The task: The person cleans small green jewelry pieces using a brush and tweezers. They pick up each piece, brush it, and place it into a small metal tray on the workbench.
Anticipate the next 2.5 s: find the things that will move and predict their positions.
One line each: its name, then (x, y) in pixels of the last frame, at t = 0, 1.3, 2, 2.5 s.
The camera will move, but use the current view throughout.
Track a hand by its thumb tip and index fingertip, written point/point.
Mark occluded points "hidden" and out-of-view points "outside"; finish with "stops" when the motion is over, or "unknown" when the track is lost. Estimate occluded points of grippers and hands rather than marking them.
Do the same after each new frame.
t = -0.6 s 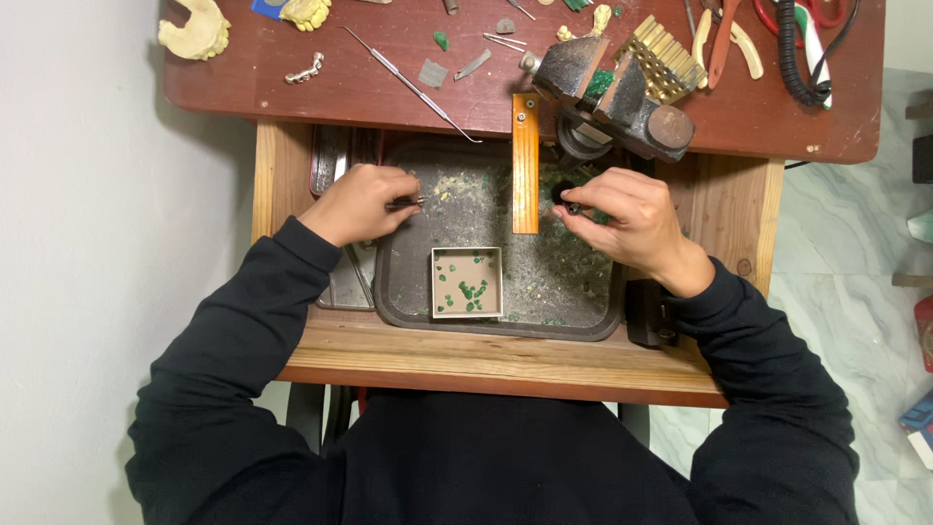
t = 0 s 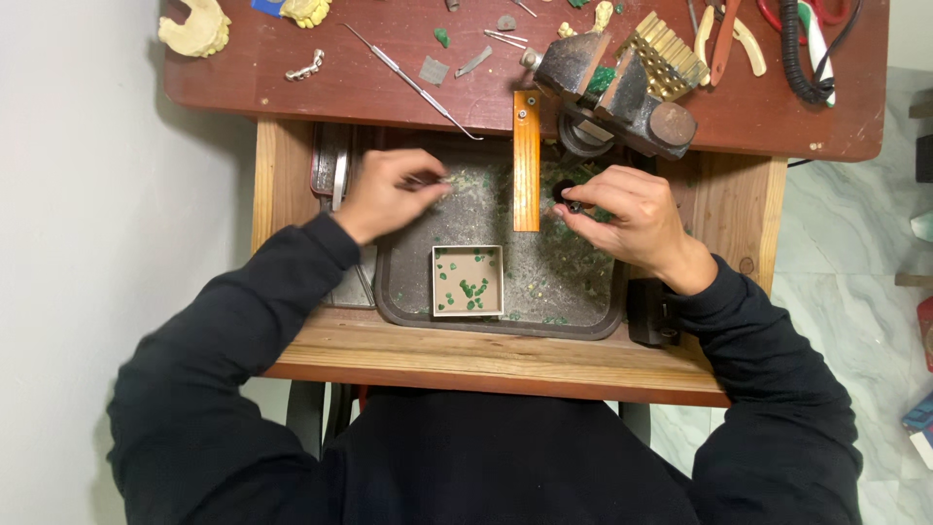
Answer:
black tweezers: (424, 179) (445, 170) (424, 160) (469, 196)
left hand: (448, 190)/(448, 178) (465, 179)/(455, 170) (452, 165)/(442, 156) (495, 205)/(484, 193)

